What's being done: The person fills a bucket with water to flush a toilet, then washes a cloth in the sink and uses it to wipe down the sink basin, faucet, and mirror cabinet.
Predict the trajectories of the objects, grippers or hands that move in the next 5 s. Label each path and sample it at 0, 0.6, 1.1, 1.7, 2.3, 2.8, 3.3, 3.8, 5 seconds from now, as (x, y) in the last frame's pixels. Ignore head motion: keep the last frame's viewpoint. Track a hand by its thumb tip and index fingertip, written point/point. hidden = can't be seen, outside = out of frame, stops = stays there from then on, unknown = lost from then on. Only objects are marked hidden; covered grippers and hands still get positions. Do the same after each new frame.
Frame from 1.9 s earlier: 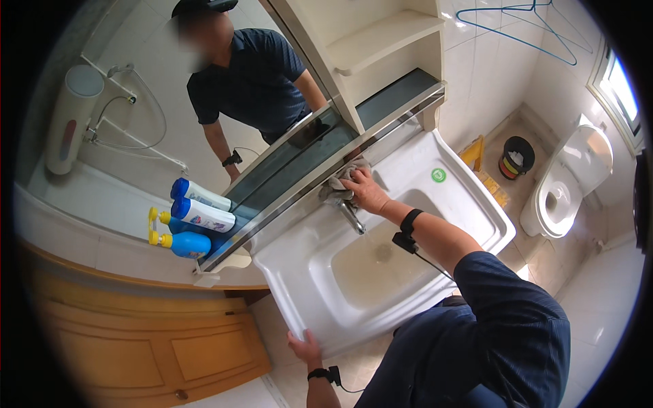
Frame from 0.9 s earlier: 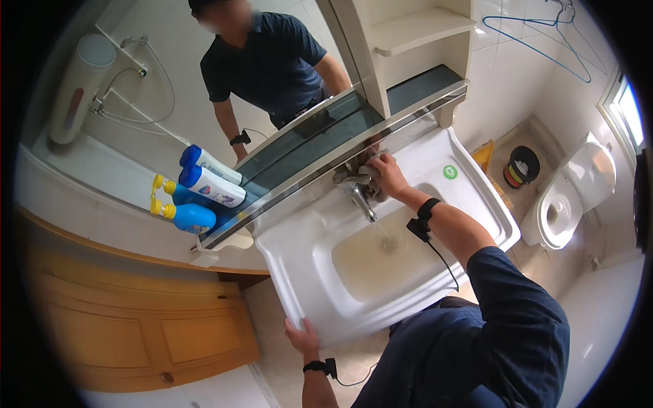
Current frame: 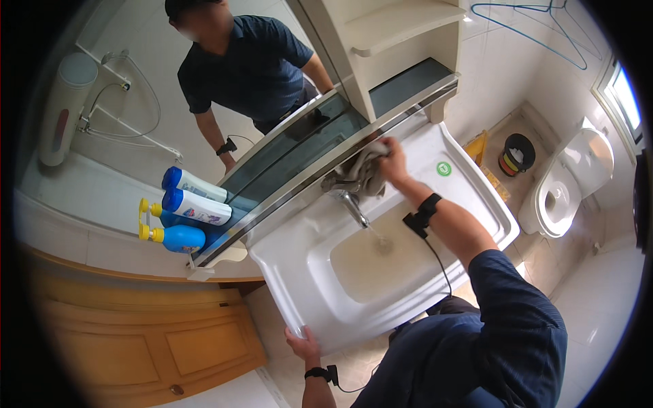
grey cloth: (367, 169) (340, 179) (394, 183) (396, 252) (312, 202) (242, 246) (269, 241) (248, 247) (274, 232)
left hand: (306, 325)/(285, 325) (306, 326)/(285, 326) (305, 325)/(286, 326) (313, 322)/(293, 319) (305, 307)/(288, 299) stops
right hand: (386, 151)/(386, 136) (354, 167)/(342, 152) (402, 173)/(395, 160) (396, 253)/(391, 240) (300, 187)/(307, 170) (246, 246)/(231, 240) (272, 251)/(264, 246) (248, 244)/(234, 234) (264, 227)/(253, 216)

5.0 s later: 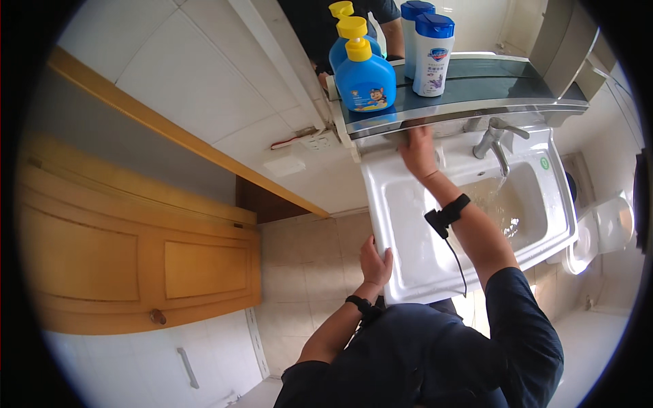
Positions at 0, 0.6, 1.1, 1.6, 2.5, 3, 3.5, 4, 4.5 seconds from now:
grey cloth: (418, 146) (403, 201) (441, 264) (501, 206) (550, 211) (535, 241) (456, 264) (427, 258) (495, 235)
left hand: (389, 248)/(372, 234) (384, 244)/(370, 234) (381, 244)/(365, 234) (410, 242)/(395, 228) (404, 247)/(394, 233) (387, 259)/(364, 242) (389, 255)/(376, 239) (380, 250)/(370, 234) (381, 255)/(369, 239)
right hand: (405, 137)/(403, 119) (396, 222)/(385, 214) (448, 282)/(437, 276) (512, 209)/(508, 195) (566, 209)/(561, 196) (545, 253)/(540, 240) (452, 287)/(451, 271) (409, 290)/(413, 282) (499, 246)/(497, 241)

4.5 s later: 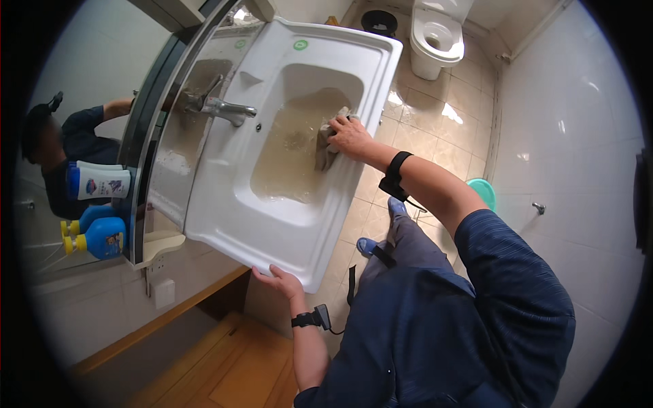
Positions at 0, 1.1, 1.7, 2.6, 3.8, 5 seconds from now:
grey cloth: (330, 140) (319, 119) (319, 119) (319, 119) (303, 157) (267, 170)
left hand: (270, 264)/(252, 265) (251, 267)/(254, 277) (263, 272)/(257, 281) (283, 262)/(258, 270) (280, 167)/(290, 167) (295, 162)/(282, 156)
right hand: (336, 145)/(332, 143) (532, 212)/(536, 216) (533, 210)/(531, 220) (418, 103)/(415, 91) (297, 134)/(291, 137) (258, 172)/(264, 171)

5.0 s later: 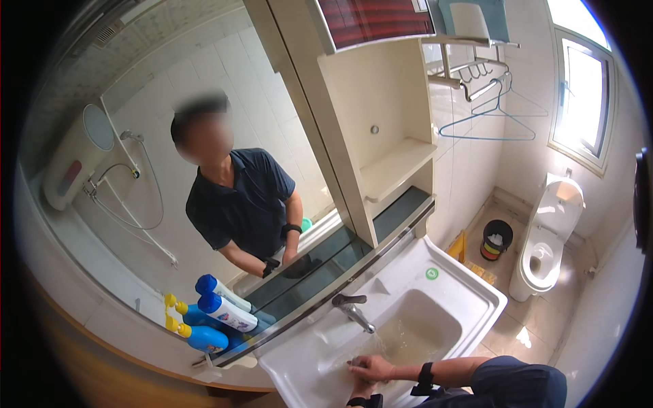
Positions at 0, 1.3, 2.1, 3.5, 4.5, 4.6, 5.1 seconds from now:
grey cloth: (357, 367) (389, 355) (372, 367) (394, 368) (382, 361) (382, 361) (387, 366)
left hand: (380, 366)/(372, 355) (362, 352)/(363, 353) (349, 353)/(343, 351) (384, 375)/(379, 373) (331, 365)/(324, 368) (341, 367)/(329, 367) (374, 364)/(355, 355)
right hand: (351, 367)/(354, 364) (383, 341)/(389, 330) (392, 353)/(390, 347) (417, 372)/(407, 361) (409, 321)/(406, 311) (407, 333)/(401, 321) (398, 336)/(396, 321)

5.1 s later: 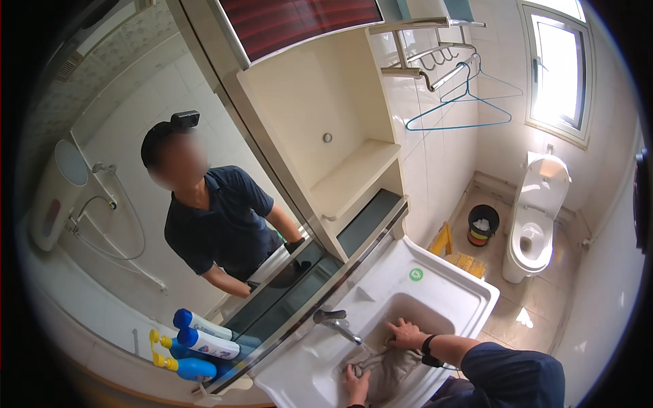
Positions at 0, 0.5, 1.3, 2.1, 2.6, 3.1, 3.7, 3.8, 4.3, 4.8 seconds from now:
grey cloth: (385, 371) (372, 375) (350, 389) (382, 367) (375, 381) (362, 350) (393, 348) (403, 352) (398, 350) (377, 354)
left hand: (371, 370)/(351, 362) (364, 364)/(368, 362) (352, 368)/(365, 366) (341, 383)/(337, 374) (344, 388)/(333, 376) (391, 358)/(379, 345) (395, 348)/(381, 336) (410, 355)/(404, 347) (391, 350)/(386, 330) (378, 341)/(375, 340)
right hand: (392, 339)/(388, 325) (355, 368)/(361, 361) (343, 389)/(344, 379) (402, 363)/(389, 344) (398, 371)/(395, 363) (359, 354)/(356, 339) (400, 327)/(380, 351) (404, 318)/(382, 342) (414, 320)/(384, 347) (395, 372)/(390, 351)

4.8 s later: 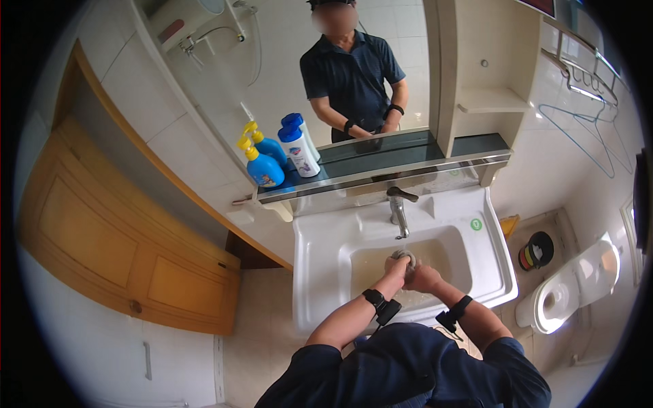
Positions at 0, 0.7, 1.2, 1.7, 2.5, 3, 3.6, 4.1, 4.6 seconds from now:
grey cloth: (406, 264) (412, 267) (408, 272) (413, 264) (490, 227) (462, 219) (529, 93) (509, 110) (498, 118)
left hand: (415, 255)/(412, 253) (399, 241)/(416, 230) (413, 245)/(408, 245) (414, 241)/(411, 247) (462, 229)/(462, 205) (463, 207)/(455, 187) (449, 218)/(444, 190) (416, 258)/(415, 243) (399, 266)/(398, 255)
right hand: (407, 289)/(417, 270) (424, 270)/(401, 276) (395, 278)/(404, 280) (412, 274)/(424, 256) (515, 188)/(511, 194) (486, 215)/(494, 185) (519, 86)/(533, 60) (492, 95)/(509, 92) (493, 88)/(517, 84)

